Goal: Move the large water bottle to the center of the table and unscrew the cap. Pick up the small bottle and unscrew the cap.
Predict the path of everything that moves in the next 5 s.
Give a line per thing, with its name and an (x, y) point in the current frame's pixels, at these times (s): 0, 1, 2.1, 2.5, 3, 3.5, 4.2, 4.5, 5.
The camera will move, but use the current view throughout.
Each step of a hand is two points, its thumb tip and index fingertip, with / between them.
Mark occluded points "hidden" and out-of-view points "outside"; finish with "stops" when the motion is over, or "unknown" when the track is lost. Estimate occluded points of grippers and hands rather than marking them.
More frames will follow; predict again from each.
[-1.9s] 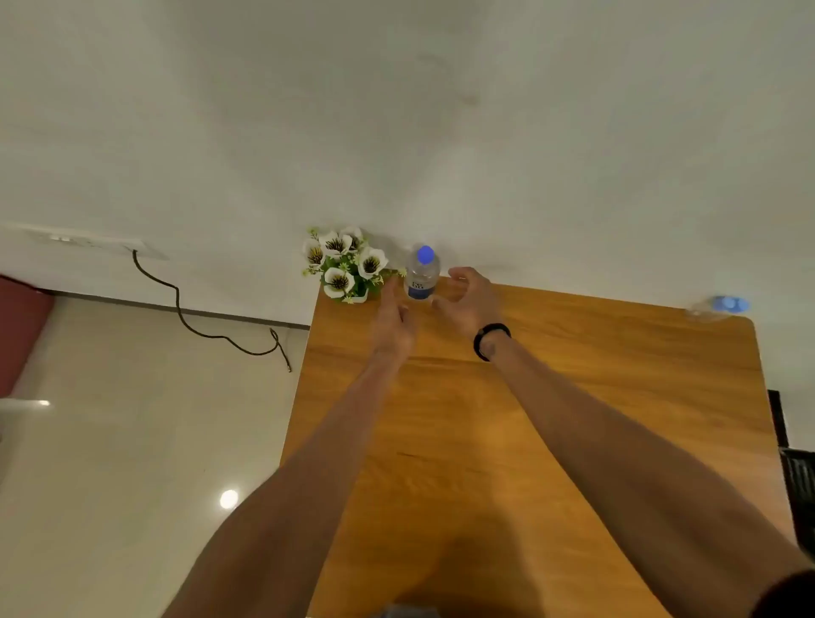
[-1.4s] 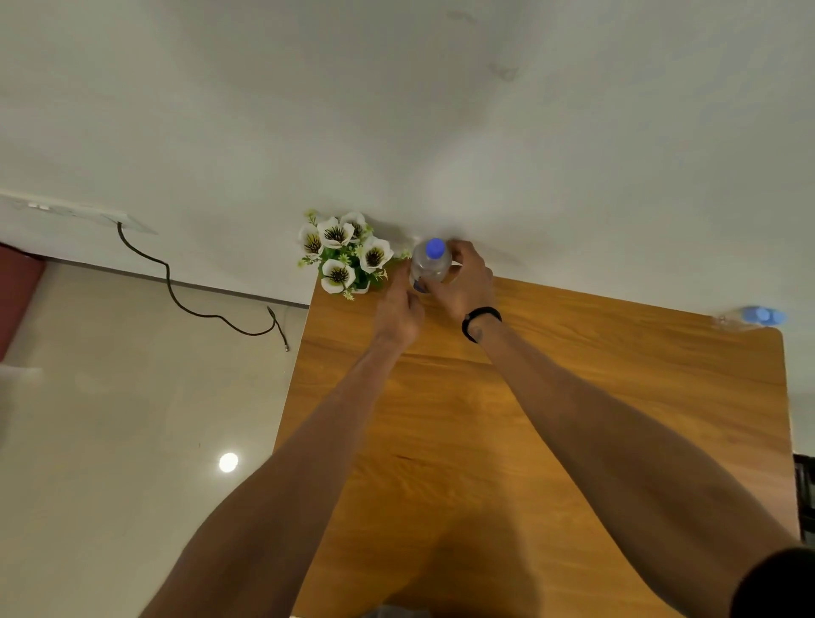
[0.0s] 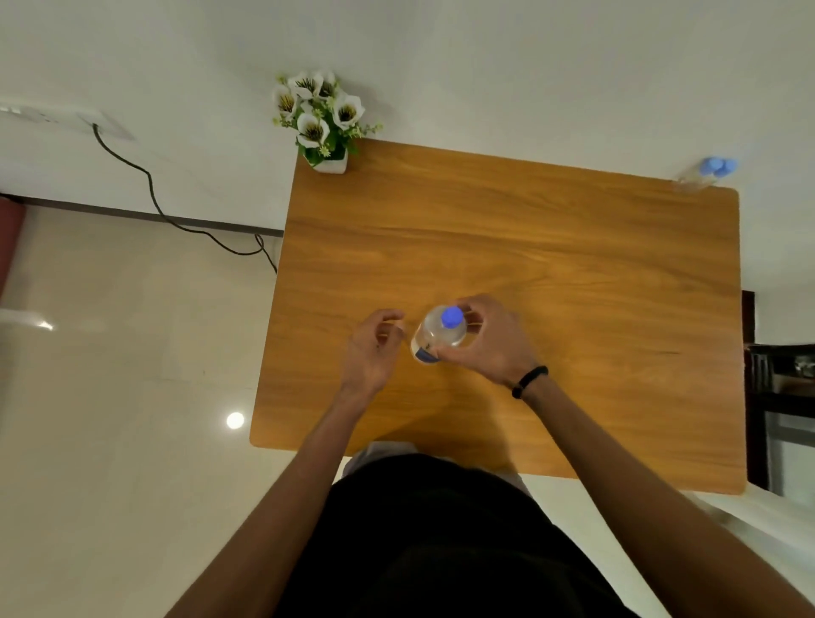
large clear water bottle: (437, 334) (470, 361) (465, 351) stops
dark blue bottle cap: (452, 316) (477, 352) (450, 321) (430, 317) (427, 323) stops
left hand: (399, 322)/(400, 315) (485, 362)/(482, 336) (456, 325)/(447, 310) (428, 322)/(423, 311) (419, 329)/(417, 316) (433, 302)/(436, 299) (665, 250)/(664, 246) (747, 207)/(741, 193) (739, 180)/(734, 165)
right hand: (431, 349)/(452, 309) (464, 372)/(478, 339) (468, 325)/(451, 319) (448, 315)/(429, 306) (447, 320)/(430, 309) (485, 320)/(467, 308) (676, 277)/(663, 274) (745, 233)/(732, 232) (727, 175)/(738, 158)

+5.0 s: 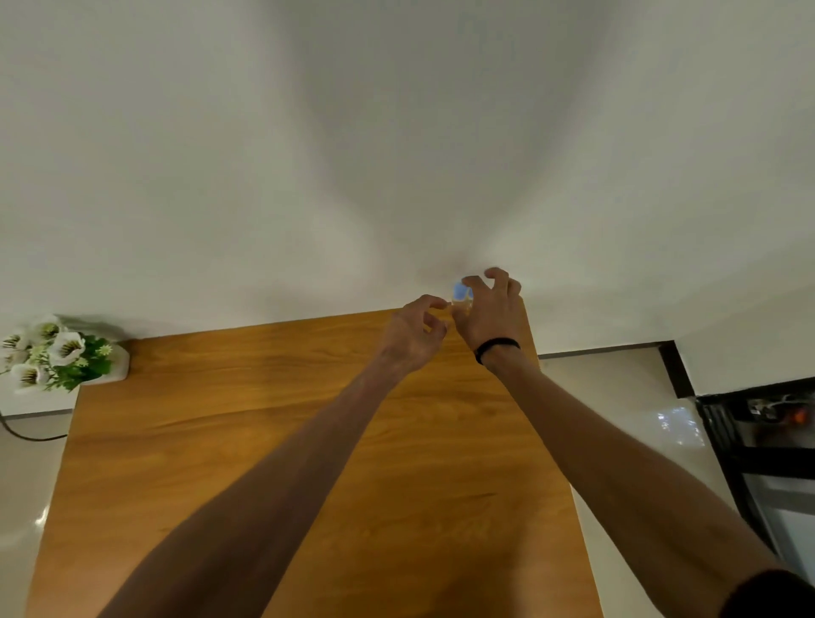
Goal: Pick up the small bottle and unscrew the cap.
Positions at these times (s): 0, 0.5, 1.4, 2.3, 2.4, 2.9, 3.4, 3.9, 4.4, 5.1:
small clear bottle: hidden hidden (469, 306) (267, 587) (248, 610) outside outside outside outside outside
small light blue cap: hidden hidden (472, 296) (286, 600) outside outside outside outside outside outside
left hand: (445, 320)/(443, 304) (426, 340)/(426, 323) (403, 356)/(404, 340) outside/(269, 585) outside/(243, 611) outside outside outside outside outside
right hand: (457, 306)/(467, 285) (455, 304)/(465, 291) (451, 295)/(461, 290) (283, 605)/(305, 582) outside/(285, 615) outside outside outside outside outside/(223, 613)

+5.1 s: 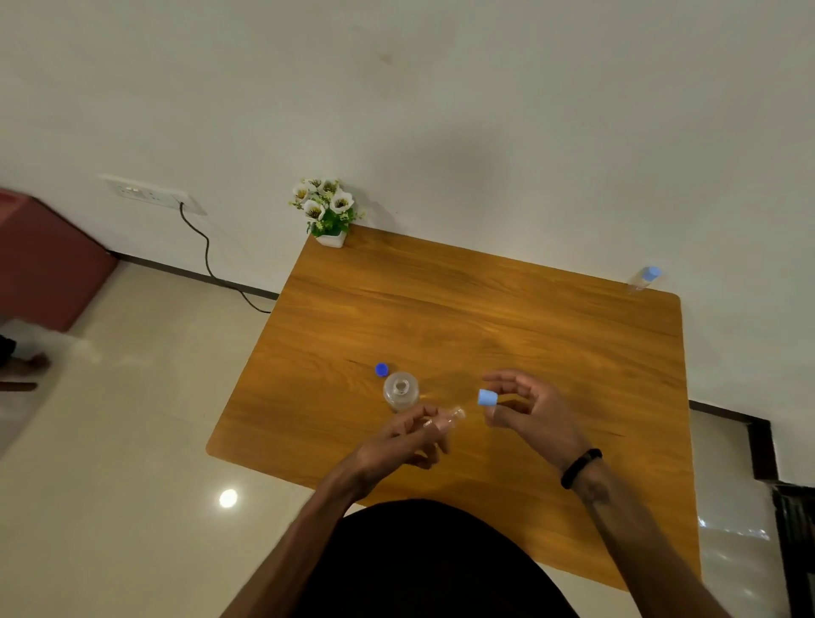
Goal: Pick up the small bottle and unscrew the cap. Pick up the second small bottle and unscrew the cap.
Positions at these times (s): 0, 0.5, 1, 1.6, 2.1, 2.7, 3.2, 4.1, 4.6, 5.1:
small clear bottle: (442, 419) (412, 444) (388, 460) (433, 447) (451, 428) stops
small light blue cap: (488, 398) (445, 402) (437, 408) stops
small clear bottle: (638, 283) (638, 283) (638, 283) (638, 283) (638, 283) (638, 283) (638, 283) (638, 283) (650, 283) (612, 329)
small light blue cap: (651, 273) (651, 273) (651, 273) (651, 273) (651, 273) (651, 273) (651, 273) (651, 273) (665, 268) (631, 302)
left hand: (449, 420)/(454, 424) (419, 453)/(412, 434) (394, 469)/(393, 448) (436, 452)/(432, 435) (409, 466)/(407, 451) (412, 471)/(410, 459) (468, 410)/(470, 411) (609, 298)/(604, 296) (601, 303)/(595, 299) (589, 320)/(587, 315)
right hand: (486, 412)/(484, 381) (439, 410)/(444, 396) (441, 416)/(436, 406) (428, 472)/(435, 444) (435, 435)/(442, 418) (437, 438)/(447, 422) (496, 443)/(510, 420) (630, 302)/(636, 278) (630, 301)/(640, 275) (607, 331)/(606, 323)

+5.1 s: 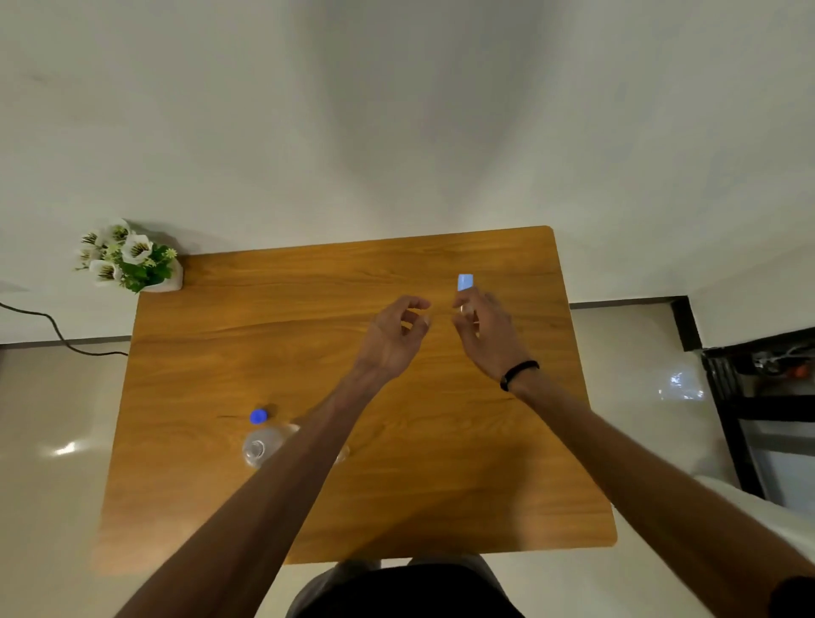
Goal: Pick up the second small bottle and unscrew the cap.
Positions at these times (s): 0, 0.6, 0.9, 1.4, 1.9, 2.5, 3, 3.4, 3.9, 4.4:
small clear bottle: (466, 307) (320, 488) (297, 525) (327, 508) (368, 488) (361, 502) (346, 513) (345, 532) (346, 505) (355, 484)
small light blue cap: (465, 282) (297, 457) (279, 489) (304, 487) (371, 465) (363, 501) (346, 511) (342, 527) (361, 485) (362, 441)
left hand: (428, 315)/(428, 306) (294, 450)/(320, 425) (274, 484)/(301, 461) (311, 491)/(316, 459) (366, 504)/(364, 467) (354, 523)/(356, 490) (336, 536)/(339, 503) (332, 552)/(340, 521) (345, 533)/(339, 507) (358, 482)/(346, 477)
right hand: (458, 315)/(454, 306) (303, 493)/(305, 477) (281, 532)/(280, 515) (312, 534)/(325, 499) (356, 494)/(376, 463) (373, 495)/(355, 480) (343, 506)/(344, 492) (360, 525)/(339, 529) (361, 490)/(366, 475) (363, 445)/(362, 437)

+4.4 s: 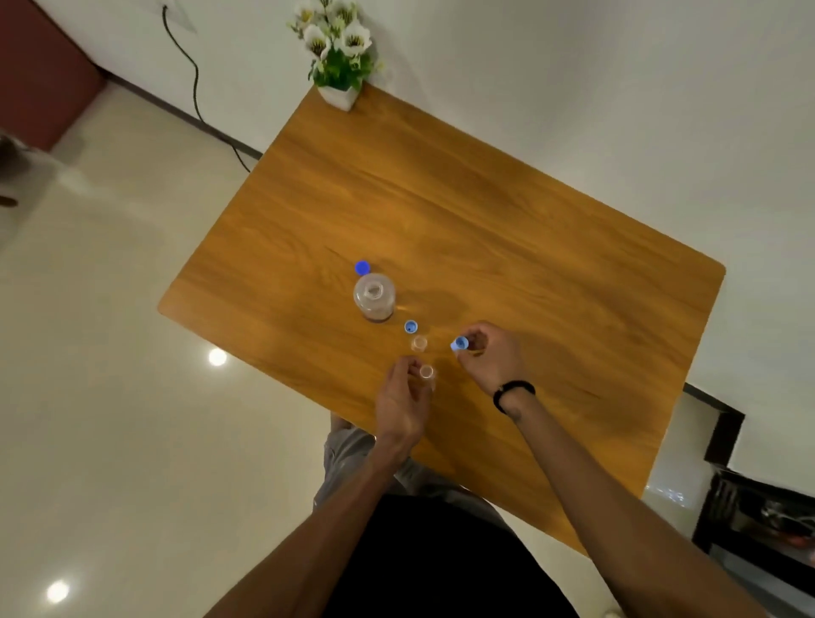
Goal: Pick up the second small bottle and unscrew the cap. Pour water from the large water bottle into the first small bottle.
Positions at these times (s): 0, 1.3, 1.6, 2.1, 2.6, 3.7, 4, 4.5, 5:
large clear water bottle: (374, 297) (374, 297) (374, 297) (376, 298) (364, 304) (462, 427) (481, 431) (493, 431) (510, 402)
small clear bottle: (427, 377) (438, 365) (438, 365) (438, 365) (438, 365) (438, 365) (437, 366) (440, 367) (459, 350)
left hand: (430, 377)/(422, 366) (380, 380)/(373, 369) (368, 331)/(343, 304) (341, 312)/(353, 278) (352, 326)/(356, 282) (428, 386)/(439, 347) (436, 380)/(444, 345) (446, 371)/(452, 354) (472, 366)/(464, 344)
right hand: (456, 349)/(459, 342) (475, 362)/(471, 332) (403, 323)/(426, 288) (347, 309)/(382, 274) (327, 315)/(372, 278) (426, 428)/(478, 406) (447, 434)/(499, 412) (457, 438)/(507, 411) (474, 408)/(527, 378)

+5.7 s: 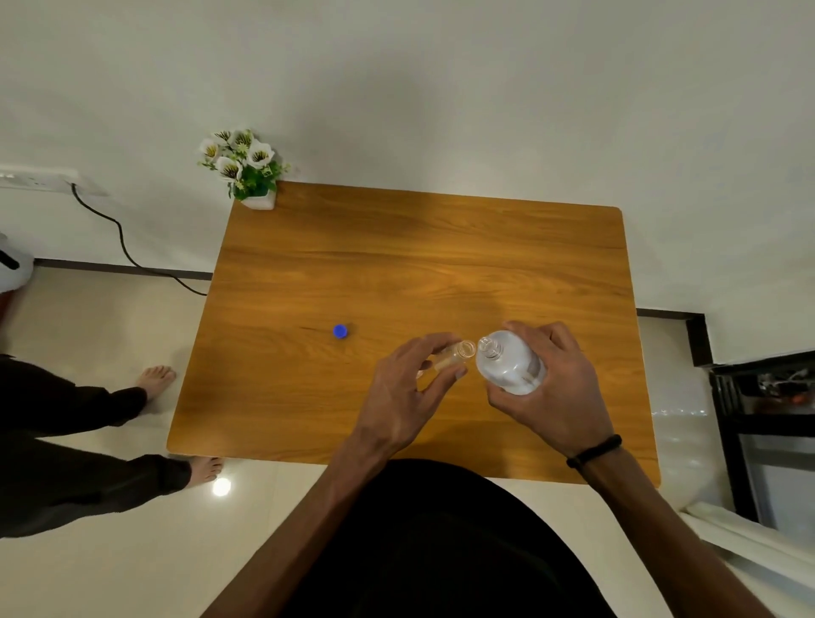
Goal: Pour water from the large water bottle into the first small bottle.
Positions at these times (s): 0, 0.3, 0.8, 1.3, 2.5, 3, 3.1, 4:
right hand: (486, 387)/(504, 327) (488, 386)/(501, 328) (489, 386)/(501, 331) (489, 386)/(499, 330) (498, 389)/(510, 331) (503, 392)/(515, 330) stops

